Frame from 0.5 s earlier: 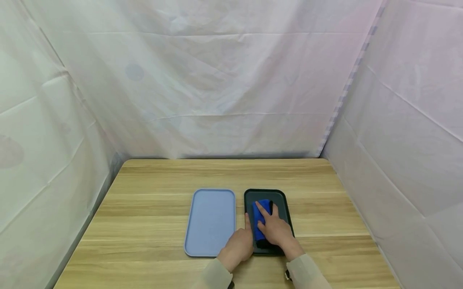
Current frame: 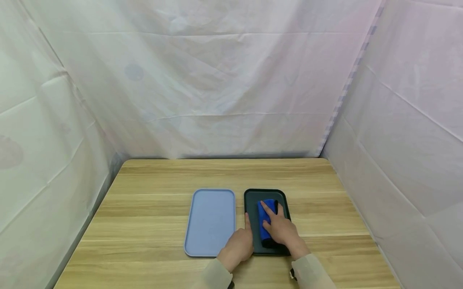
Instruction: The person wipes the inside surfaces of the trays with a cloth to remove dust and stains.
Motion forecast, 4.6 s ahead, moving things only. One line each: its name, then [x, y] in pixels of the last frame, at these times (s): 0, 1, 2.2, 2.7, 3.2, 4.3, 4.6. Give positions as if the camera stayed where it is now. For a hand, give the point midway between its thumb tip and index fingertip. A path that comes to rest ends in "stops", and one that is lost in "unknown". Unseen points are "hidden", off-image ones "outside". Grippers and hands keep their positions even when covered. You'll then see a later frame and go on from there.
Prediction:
folded blue cloth: [270, 222] [276, 222] [276, 220] [275, 215] [274, 212] [271, 211] [268, 211]
right hand: [263, 213] [271, 214] [270, 211] [270, 207] [269, 203] [265, 202] [262, 202]

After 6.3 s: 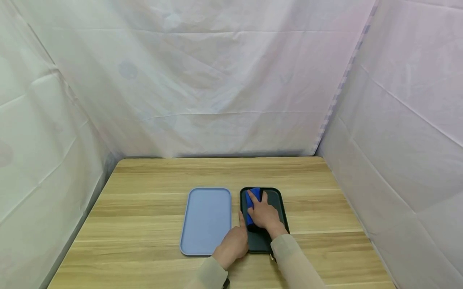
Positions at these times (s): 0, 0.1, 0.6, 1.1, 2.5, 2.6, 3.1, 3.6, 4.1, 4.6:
folded blue cloth: [254, 209] [254, 209] [253, 209] [252, 209] [254, 215] [253, 216] [254, 218] [254, 218] [256, 219] [259, 219]
right hand: [249, 200] [249, 200] [247, 200] [246, 201] [246, 207] [246, 208] [247, 209] [247, 211] [250, 211] [253, 212]

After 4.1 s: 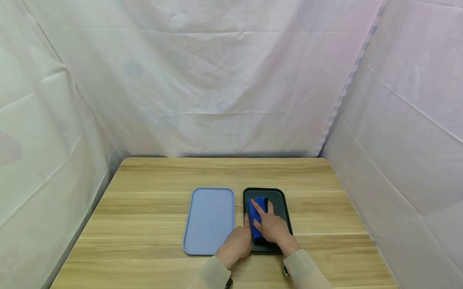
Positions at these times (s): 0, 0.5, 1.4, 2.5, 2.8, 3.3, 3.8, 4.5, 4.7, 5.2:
folded blue cloth: [259, 219] [262, 220] [270, 220] [274, 221] [274, 221] [274, 218] [273, 214] stops
right hand: [253, 212] [256, 212] [264, 212] [269, 212] [269, 212] [268, 209] [268, 205] stops

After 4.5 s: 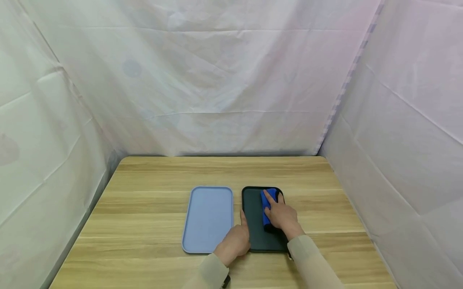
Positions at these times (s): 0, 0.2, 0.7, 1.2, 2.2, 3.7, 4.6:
folded blue cloth: [271, 210] [271, 209] [272, 209] [273, 209] [283, 209] [299, 204] [300, 205]
right hand: [266, 200] [266, 201] [266, 201] [268, 200] [280, 197] [299, 190] [298, 193]

